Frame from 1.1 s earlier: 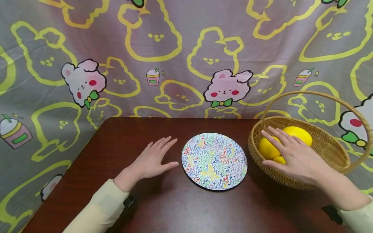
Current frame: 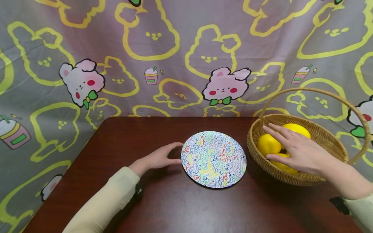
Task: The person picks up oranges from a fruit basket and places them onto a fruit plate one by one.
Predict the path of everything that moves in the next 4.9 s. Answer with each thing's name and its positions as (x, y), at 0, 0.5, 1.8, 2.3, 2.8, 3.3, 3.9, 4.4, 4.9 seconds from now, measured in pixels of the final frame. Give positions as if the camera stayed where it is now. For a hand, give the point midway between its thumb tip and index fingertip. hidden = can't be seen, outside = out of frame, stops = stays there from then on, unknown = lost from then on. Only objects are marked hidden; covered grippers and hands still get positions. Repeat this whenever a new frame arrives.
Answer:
right hand: (265, 143) (266, 142) (278, 133) (284, 129) (289, 127) (290, 128) (287, 129) stops

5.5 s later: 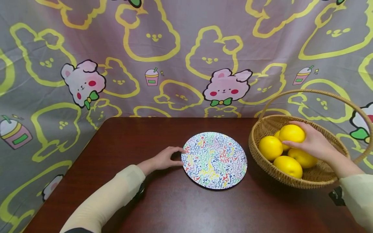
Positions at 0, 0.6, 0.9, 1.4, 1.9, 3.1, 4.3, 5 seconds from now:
yellow-orange citrus fruit: (292, 136) (293, 134) (292, 133) (289, 134) (280, 136) (248, 140) (223, 142) (208, 142)
right hand: (288, 132) (288, 131) (288, 130) (284, 131) (274, 133) (242, 137) (217, 141) (203, 140)

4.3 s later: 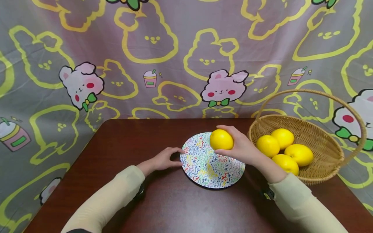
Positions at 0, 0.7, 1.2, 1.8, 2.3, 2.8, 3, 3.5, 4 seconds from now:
yellow-orange citrus fruit: (221, 140) (207, 141) (202, 138) (198, 138) (195, 141) stops
right hand: (216, 140) (202, 140) (197, 137) (194, 138) (191, 142) stops

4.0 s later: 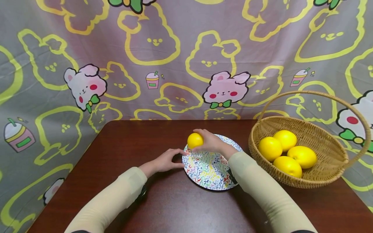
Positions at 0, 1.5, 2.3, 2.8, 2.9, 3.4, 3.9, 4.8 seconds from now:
right hand: (192, 140) (199, 130) (201, 130) (216, 128) (219, 127) (234, 128) (250, 130) (273, 133)

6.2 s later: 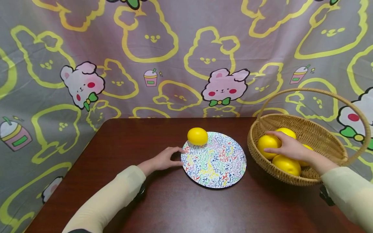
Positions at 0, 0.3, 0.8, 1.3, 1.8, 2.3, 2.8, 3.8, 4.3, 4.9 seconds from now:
yellow-orange citrus fruit: (269, 146) (269, 148) (268, 149) (267, 151) (266, 147) (267, 142) (272, 138) (268, 130) (253, 125) (238, 124)
right hand: (265, 141) (265, 142) (262, 144) (261, 147) (260, 143) (263, 137) (270, 133) (265, 125) (250, 120) (234, 121)

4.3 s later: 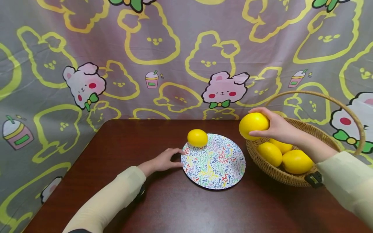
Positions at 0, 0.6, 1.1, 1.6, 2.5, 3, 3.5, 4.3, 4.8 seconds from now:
yellow-orange citrus fruit: (254, 126) (238, 126) (229, 127) (224, 131) (200, 145) (201, 152) (199, 154) (202, 155) (198, 155)
right hand: (250, 122) (234, 123) (226, 125) (219, 130) (196, 145) (198, 150) (197, 152) (200, 153) (196, 152)

